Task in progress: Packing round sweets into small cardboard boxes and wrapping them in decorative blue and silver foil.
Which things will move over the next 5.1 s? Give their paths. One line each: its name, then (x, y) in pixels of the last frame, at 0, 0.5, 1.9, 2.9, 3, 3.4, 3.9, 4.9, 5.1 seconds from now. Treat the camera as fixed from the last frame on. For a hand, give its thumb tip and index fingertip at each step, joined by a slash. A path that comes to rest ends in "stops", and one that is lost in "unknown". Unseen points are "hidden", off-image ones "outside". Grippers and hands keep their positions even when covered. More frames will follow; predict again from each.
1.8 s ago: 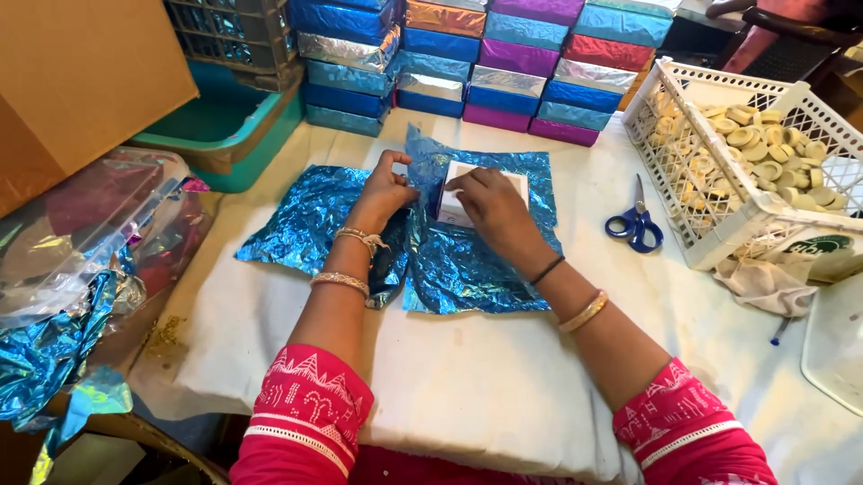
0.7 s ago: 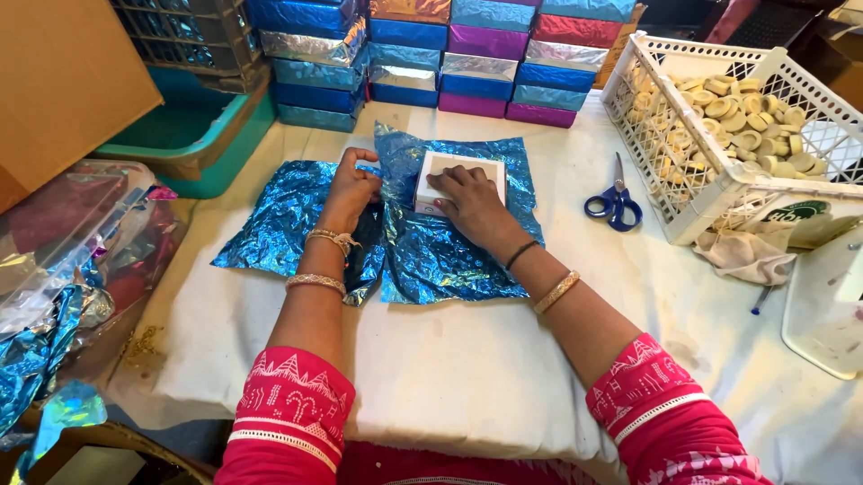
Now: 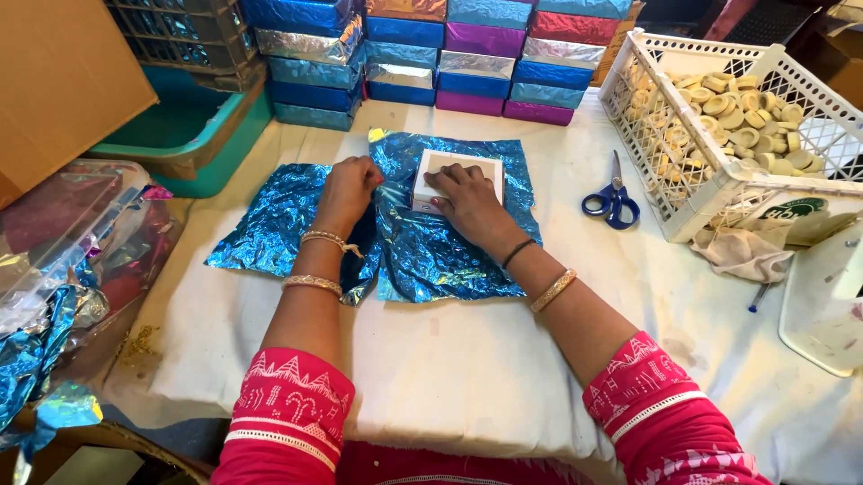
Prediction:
left hand: (378, 182)/(379, 179) (375, 170)/(371, 171) (378, 187)/(363, 156) (372, 169)/(364, 168) (370, 168)/(362, 167) (365, 166)/(359, 170) (351, 157)/(340, 165) (427, 217)/(422, 177) (424, 220)/(423, 175)
right hand: (436, 204)/(426, 178) (437, 202)/(429, 176) (437, 203)/(430, 178) (437, 202)/(431, 178) (437, 203)/(432, 179) (437, 203)/(431, 179) (438, 205)/(431, 180) (523, 170)/(533, 155) (512, 185)/(518, 164)

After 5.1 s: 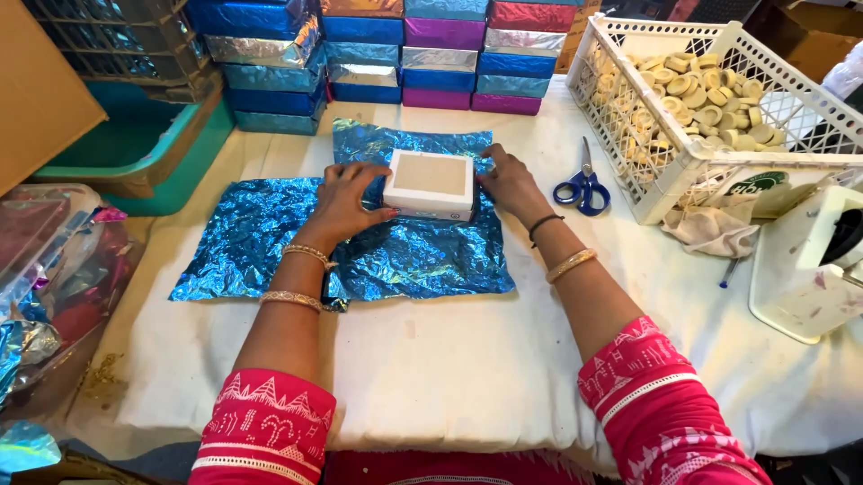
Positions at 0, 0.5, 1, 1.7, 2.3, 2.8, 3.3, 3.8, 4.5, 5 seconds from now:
small white cardboard box: (429, 183) (464, 180) (465, 177) (457, 181) (456, 185) (458, 183) (461, 184) (466, 195) stops
blue and silver foil sheet: (418, 221) (465, 216) (461, 214) (459, 216) (457, 213) (454, 215) (461, 211) (471, 221) (462, 215) (444, 216)
left hand: (393, 220)/(388, 174) (404, 222)/(410, 184) (400, 214)/(410, 199) (399, 211)/(404, 196) (387, 176)/(392, 168) (397, 127)/(386, 90) (412, 129)/(411, 122) (416, 178)/(422, 172) (437, 217)/(451, 182) (437, 221)/(449, 188)
right hand: (479, 178)/(484, 156) (515, 164)/(507, 148) (477, 198)/(480, 152) (483, 204)/(474, 166) (476, 204)/(480, 174) (477, 194)/(480, 171) (477, 189)/(488, 171) (492, 173)/(487, 147) (508, 194)/(512, 187) (509, 286)/(481, 266)

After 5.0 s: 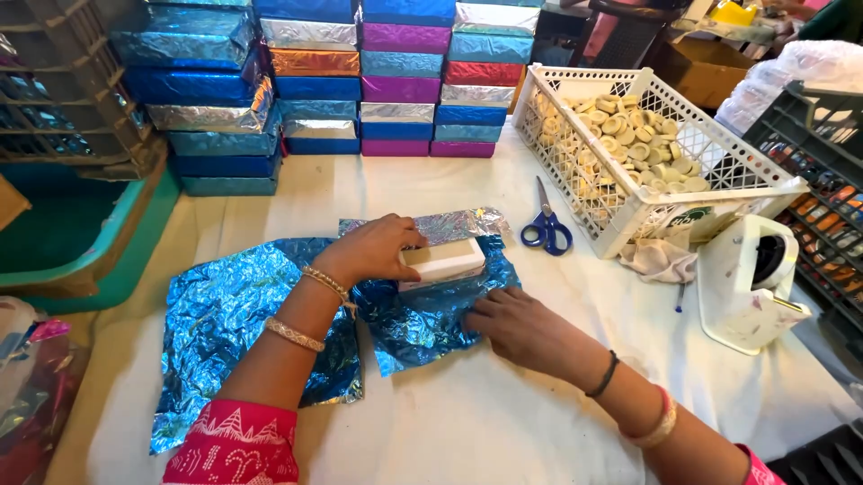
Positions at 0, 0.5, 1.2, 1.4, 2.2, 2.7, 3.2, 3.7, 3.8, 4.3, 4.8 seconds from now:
blue and silver foil sheet: (431, 290) (433, 293) (427, 252) (426, 250) stops
left hand: (416, 282)/(424, 247) (418, 283)/(422, 251) (392, 247)/(413, 225) (405, 260)/(414, 229) (361, 238)/(362, 226) (424, 246)/(426, 237) (423, 247)/(428, 228) (425, 250)/(432, 226) stops
right hand: (498, 345)/(468, 328) (495, 375)/(470, 347) (461, 214)/(464, 210) (447, 218)/(448, 215) (447, 218)/(453, 214) (446, 219)/(452, 215) (495, 195)/(503, 206) (494, 237)/(497, 222) (497, 235)/(497, 223) (459, 196)/(467, 181) (457, 218)/(459, 215)

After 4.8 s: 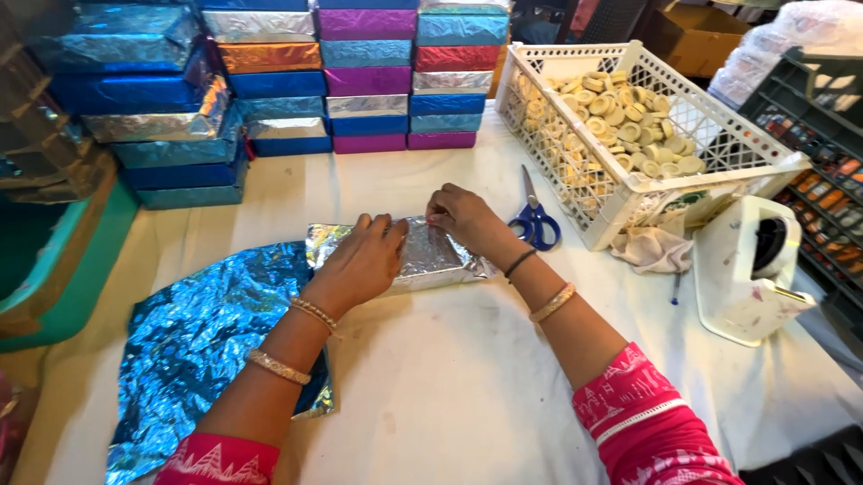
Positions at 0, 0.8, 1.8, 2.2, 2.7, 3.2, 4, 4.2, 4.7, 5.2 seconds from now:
piece of clear tape: hidden hidden hidden hidden hidden (785, 286) (795, 307) (758, 320) (475, 224) (412, 220)
right hand: (431, 220)/(433, 217) (470, 197)/(464, 191) (805, 277)/(810, 276) (795, 265)/(804, 272) (802, 265)/(815, 271) (800, 286)/(828, 288) (800, 305)/(806, 312) (768, 319)/(765, 323) (479, 237)/(484, 228) (414, 222)/(421, 216)

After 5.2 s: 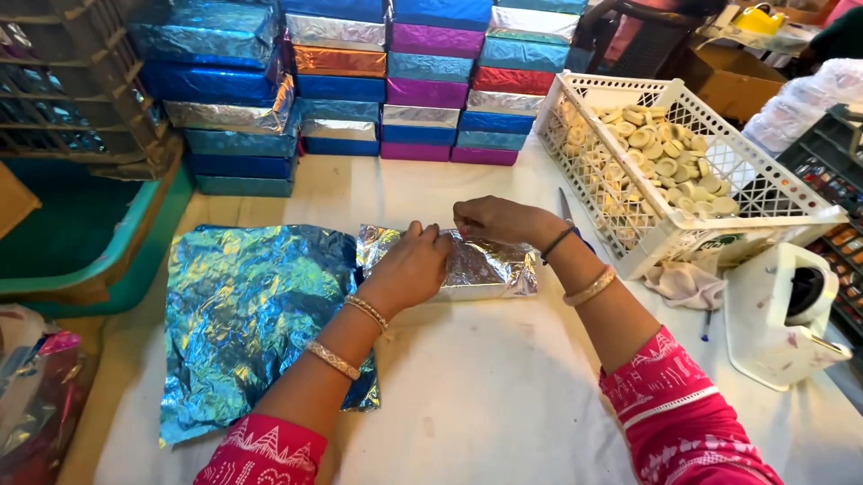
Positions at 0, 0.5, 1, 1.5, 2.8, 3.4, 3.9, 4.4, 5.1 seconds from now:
small white cardboard box: (456, 263) (456, 262) (458, 264) (457, 264) (478, 202) (487, 184) (452, 232) (455, 241) (466, 241)
blue and silver foil sheet: (450, 263) (451, 262) (452, 263) (452, 262) (483, 191) (489, 171) (450, 228) (456, 244) (466, 244)
blue and silver foil sheet: (267, 323) (267, 323) (267, 323) (267, 323) (401, 312) (401, 302) stops
left hand: (441, 266)/(444, 248) (442, 267)/(445, 249) (442, 267)/(445, 246) (441, 259)/(443, 246) (433, 218)/(423, 212) (404, 201)/(400, 198) (450, 206)/(434, 168) (451, 208)/(437, 173) (462, 201)/(447, 177)
right hand: (461, 231)/(468, 227) (458, 235)/(467, 227) (466, 239)/(477, 230) (495, 206)/(496, 201) (511, 201)/(519, 196) (519, 193)/(519, 164) (479, 249)/(474, 205) (486, 210)/(495, 191) (484, 219)/(507, 166)

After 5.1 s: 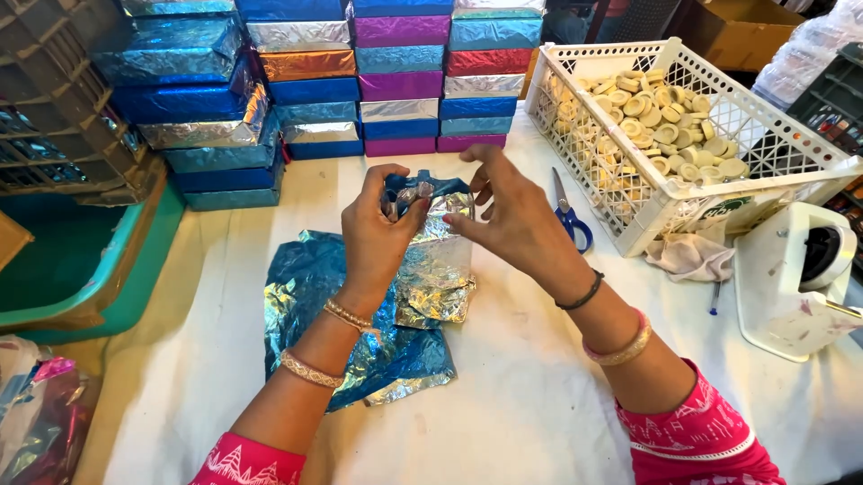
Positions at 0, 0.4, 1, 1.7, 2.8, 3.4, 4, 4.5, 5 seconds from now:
left hand: (428, 200)/(408, 176) (426, 198)/(410, 178) (424, 196)/(407, 182) (416, 195)/(404, 183) (445, 212)/(408, 162) (442, 209)/(407, 162) (428, 199)/(408, 166) stops
right hand: (449, 218)/(466, 159) (448, 220)/(455, 162) (455, 216)/(448, 178) (454, 214)/(452, 189) (463, 230)/(476, 179) (456, 218)/(461, 186) (452, 229)/(447, 205) (455, 217)/(455, 189) (467, 218)/(472, 186)

